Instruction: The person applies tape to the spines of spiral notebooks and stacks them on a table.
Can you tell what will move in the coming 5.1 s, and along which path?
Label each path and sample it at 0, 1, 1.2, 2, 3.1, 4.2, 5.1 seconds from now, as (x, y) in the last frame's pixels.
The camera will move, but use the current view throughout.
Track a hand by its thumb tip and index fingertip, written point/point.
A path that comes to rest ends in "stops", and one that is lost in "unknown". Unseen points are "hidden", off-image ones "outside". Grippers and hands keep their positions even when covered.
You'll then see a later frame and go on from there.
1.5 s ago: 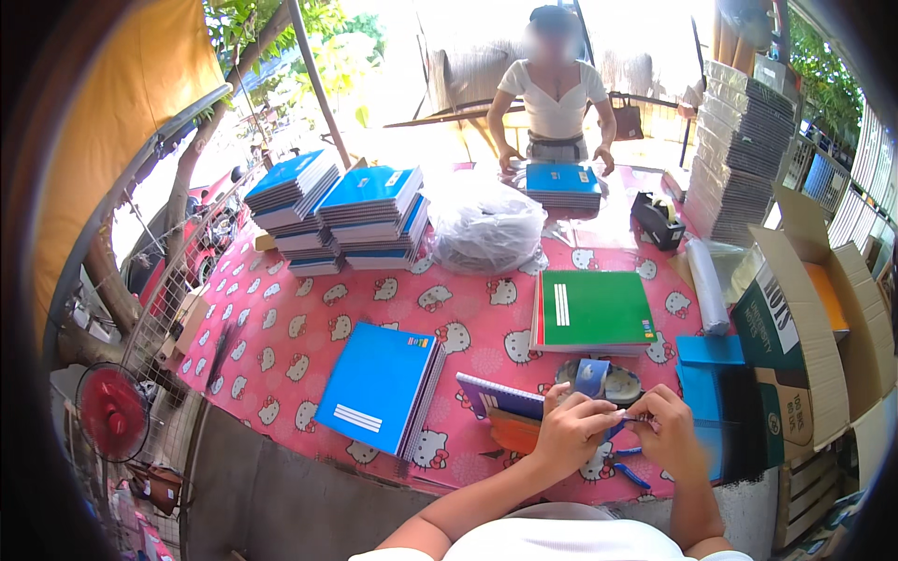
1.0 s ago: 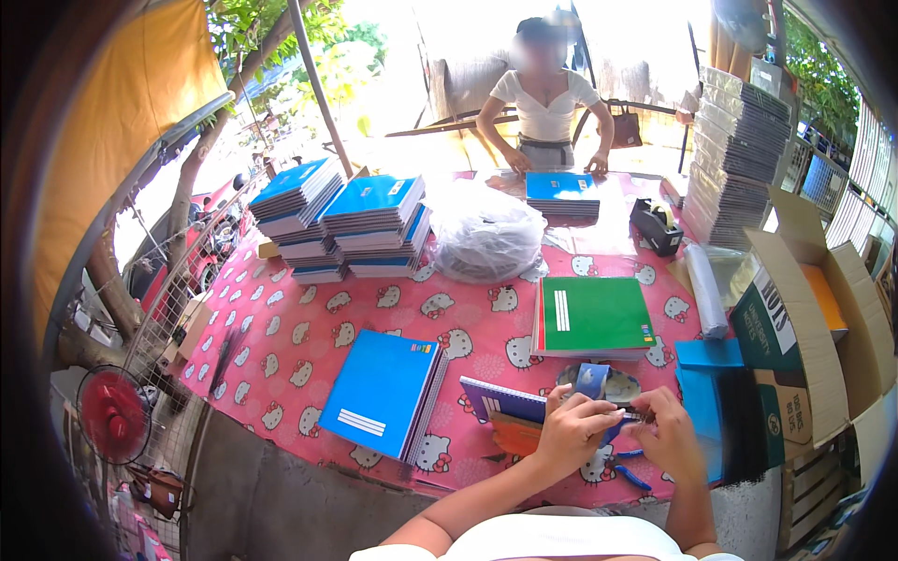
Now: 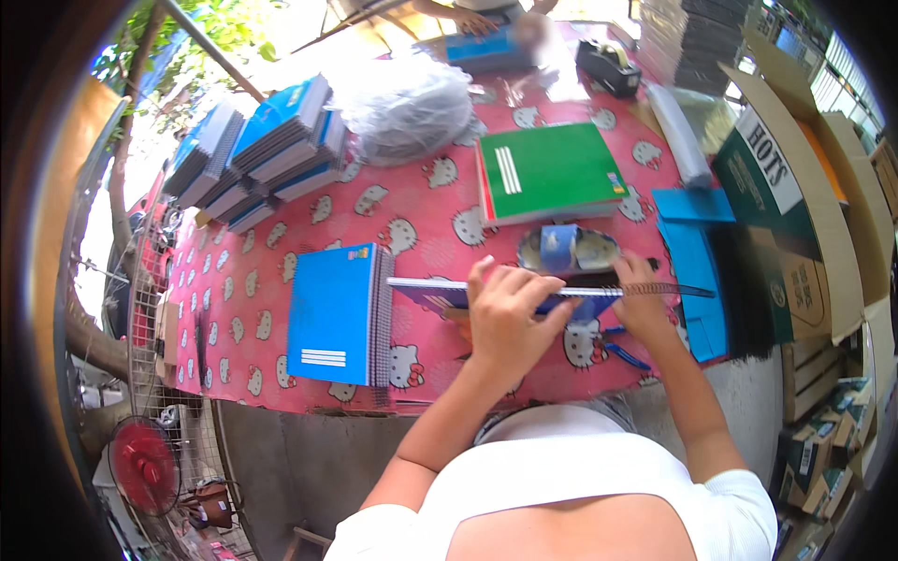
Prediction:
dark blue notebook: (477, 297) (506, 294) (499, 298) (490, 303) (470, 300) (421, 310) (478, 305)
slipper with blue strap: (568, 251) (608, 261) (590, 260) (567, 237) (503, 222) (569, 259) (569, 259)
blue-handled pliers: (619, 346) (619, 346) (619, 346) (619, 346) (619, 346) (613, 343) (568, 375)
black spiral coil: (657, 289) (639, 296) (626, 294) (590, 288) (528, 274) (528, 300) (546, 289)
left hand: (572, 301)/(559, 287) (571, 304)/(556, 295) (565, 298)/(545, 271) (516, 295)/(484, 276) (468, 280)/(403, 250) (518, 370)/(507, 366) (521, 357)/(525, 346)
right hand: (605, 298)/(614, 269) (622, 271)/(615, 244) (610, 267)/(608, 244) (571, 271)/(542, 229) (510, 257)/(479, 224) (619, 356)/(629, 319) (577, 371)/(567, 362)

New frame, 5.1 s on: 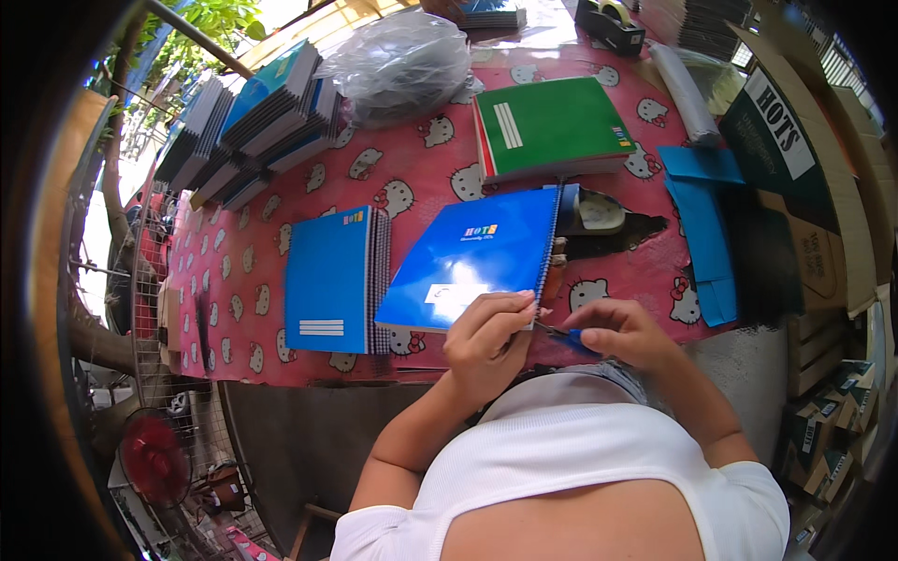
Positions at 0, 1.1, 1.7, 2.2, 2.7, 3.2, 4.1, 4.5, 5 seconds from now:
dark blue notebook: (474, 259) (334, 286) (332, 283) (325, 284) stops
green notebook: (553, 125) (553, 125) (553, 125) (548, 122) (504, 173) (522, 233) (477, 259) (475, 261) (470, 263)
blue-handled pliers: (575, 338) (642, 315) stops
black spiral coil: (550, 245) (393, 286) (384, 285) (366, 281) stops
black spiral coil: hidden hidden hidden hidden hidden hidden (608, 242) (628, 256) (621, 252)
left hand: (524, 318)/(528, 306) (278, 342)/(286, 317) (288, 338)/(285, 336) (374, 251)/(370, 239) (456, 176)/(444, 162) (425, 228)/(395, 184) (576, 261)/(576, 239) (581, 264)/(575, 245) (569, 264)/(563, 244)
right hand: (584, 334)/(573, 324) (368, 214)/(366, 180) (375, 231)/(361, 191) (511, 171)/(499, 160) (542, 248)/(521, 224) (584, 260)/(584, 242) (630, 264)/(626, 233) (617, 267)/(613, 248) (616, 264)/(619, 245)

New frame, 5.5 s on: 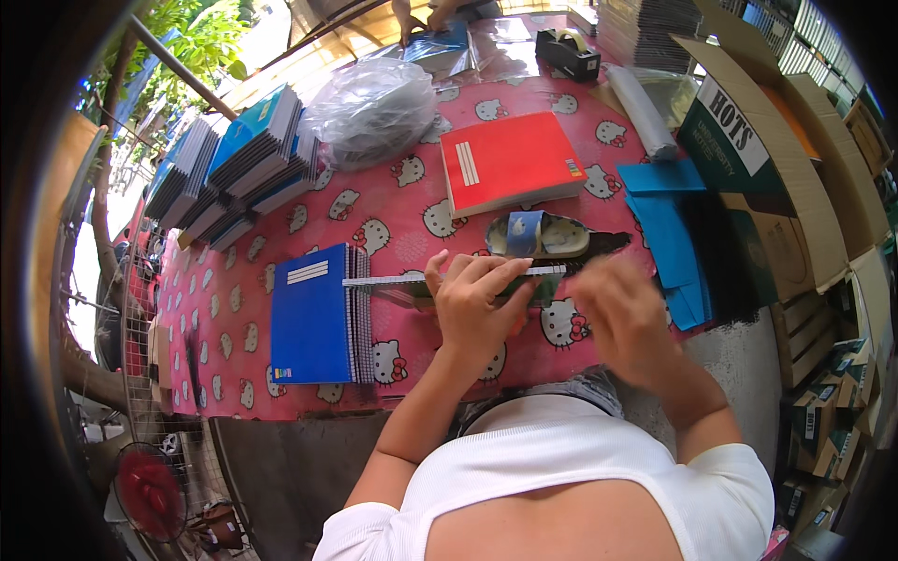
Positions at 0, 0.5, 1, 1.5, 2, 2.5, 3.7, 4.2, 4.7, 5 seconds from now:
green notebook: (438, 288) (439, 291) (454, 288) (469, 284) (491, 281) (473, 283) (340, 308) (459, 298) stops
slipper with blue strap: (536, 234) (570, 196) (630, 199) (535, 223) (488, 222) (476, 189) (536, 226) stops
blue-handled pliers: (611, 324) (611, 324) (611, 324) (611, 324) (611, 324) (611, 324) (611, 324) (580, 348) (555, 355) (569, 349)
black spiral coil: (582, 266) (626, 262) (625, 258) (593, 260) (553, 249) (526, 253) (405, 244) (528, 292) (532, 286) (534, 282)
left hand: (529, 283)/(523, 265) (530, 281)/(515, 267) (527, 277)/(512, 251) (495, 274)/(473, 258) (449, 273)/(417, 263) (425, 272)/(383, 257) (272, 323)/(277, 292) (513, 346)/(501, 339) (511, 337)/(509, 328) (512, 332)/(514, 323)
right hand: (568, 317)/(567, 298) (575, 234)/(569, 207) (578, 247)/(568, 213) (551, 237)/(535, 207) (521, 240)/(493, 212) (489, 243)/(458, 215) (599, 297)/(603, 261) (585, 363)/(581, 323) (567, 371)/(559, 343) (567, 372)/(569, 325)

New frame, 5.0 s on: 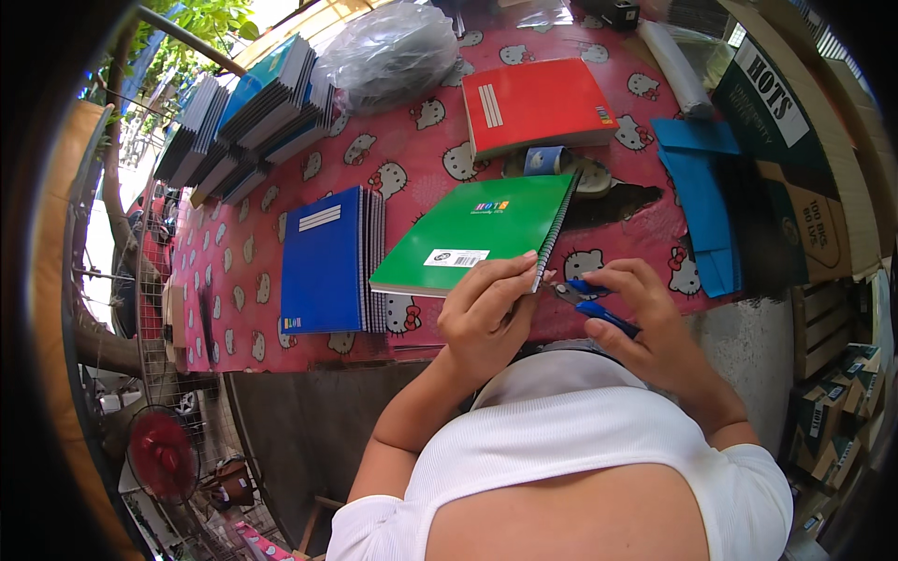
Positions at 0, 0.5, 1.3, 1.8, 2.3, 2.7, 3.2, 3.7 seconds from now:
green notebook: (477, 234) (467, 197) (338, 257) (310, 265) stops
red notebook: (539, 105) (539, 105) (546, 104) (548, 104) (541, 97) (543, 94) (545, 89) (546, 72)
blue-handled pliers: (593, 302) (572, 263) (646, 264) stops
black spiral coil: (557, 229) (480, 189) (382, 250) (358, 254) stops
left hand: (532, 280)/(534, 270) (408, 245)/(388, 254) (283, 311)/(281, 304) (277, 257)/(266, 252) (519, 251)/(516, 214) (508, 250)/(515, 214) (524, 230)/(498, 192) (460, 83)/(449, 62)
right hand: (589, 327)/(594, 276) (591, 269)/(576, 250) (605, 91)/(614, 94) (595, 97)/(613, 92) (520, 126)/(507, 106) (494, 145)/(482, 144) (498, 106)/(477, 90) (586, 84)/(598, 48)

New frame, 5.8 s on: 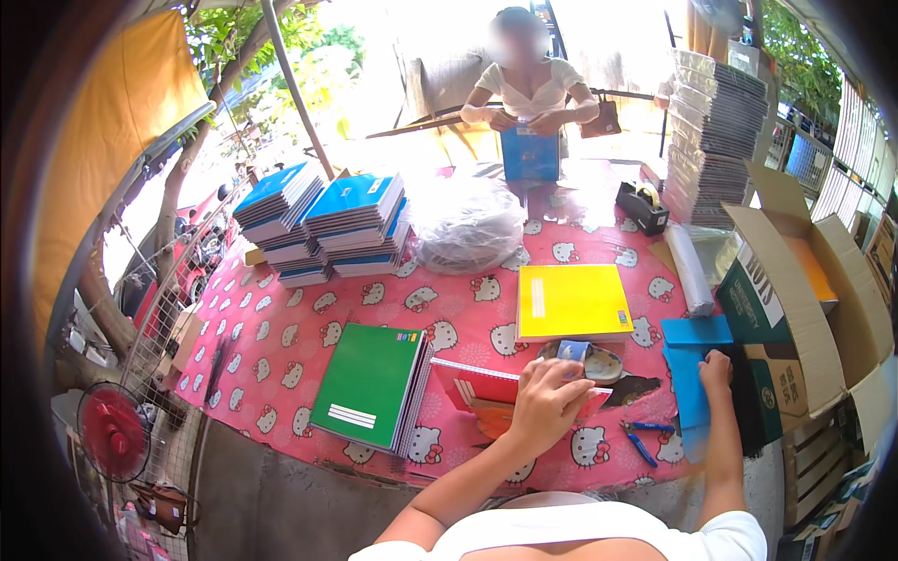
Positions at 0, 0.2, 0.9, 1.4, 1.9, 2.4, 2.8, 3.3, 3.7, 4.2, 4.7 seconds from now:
slipper with blue strap: (582, 362) (582, 362) (582, 362) (582, 362) (582, 362) (582, 362) (582, 362) (582, 362) (582, 362) (582, 362) (676, 357)
black spiral coil: hidden hidden (616, 391) (613, 389) (616, 392) (620, 390) (614, 389) (622, 394) (616, 392) (637, 401) (653, 402)
left hand: (592, 391)/(589, 383) (596, 393)/(592, 384) (601, 399)/(589, 391) (598, 398)/(591, 387) (599, 400)/(588, 393) (592, 393)/(588, 383) (594, 398)/(587, 388) (582, 397)/(577, 384) (581, 397)/(578, 385) (581, 397)/(577, 381) (582, 399)/(569, 383)
right hand: (702, 367)/(708, 362) (702, 355)/(704, 350) (616, 398)/(614, 388) (611, 401)/(611, 385) (612, 396)/(617, 389) (616, 396)/(616, 381) (617, 400)/(615, 389) (620, 394)/(617, 373) (611, 390)/(612, 381) (609, 414)/(611, 394) (621, 373)/(624, 349)

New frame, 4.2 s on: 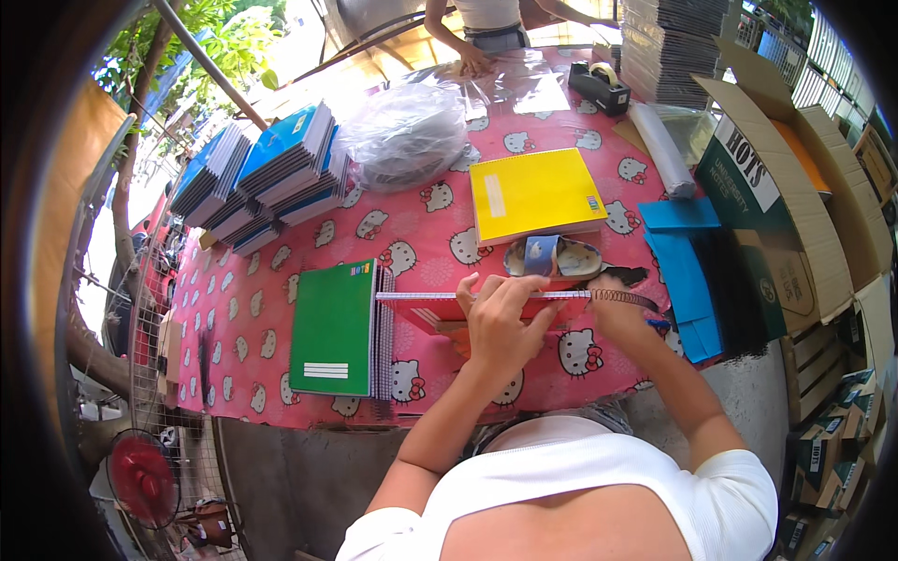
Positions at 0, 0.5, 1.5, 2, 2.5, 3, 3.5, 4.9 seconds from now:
red notebook: (463, 309) (465, 308) (491, 311) (498, 305) (491, 305) (491, 306) (444, 305) (424, 303)
slipper with blue strap: (553, 258) (653, 244) (533, 238) (502, 234) (424, 271) (509, 270) (541, 276) hidden
blue-handled pliers: (655, 324) (655, 324) (655, 324) (655, 324) (655, 324) (655, 324) (630, 335) (603, 386)
black spiral coil: (617, 296) (634, 301) (574, 287) (539, 288) (516, 287) (496, 285) (521, 330) hidden
left hand: (550, 304)/(540, 286) (552, 307)/(532, 290) (490, 305)/(467, 294) (458, 301)/(427, 290) (409, 296)/(381, 280) (405, 291)/(391, 279) (508, 372)/(509, 367) (408, 332)/(374, 321)
right hand: (589, 315)/(588, 292) (594, 267)/(593, 240) (564, 274)/(537, 246) (520, 270)/(483, 243) (475, 267)/(448, 251) (553, 279)/(552, 258) (629, 345)/(638, 320) (464, 286)/(434, 265)

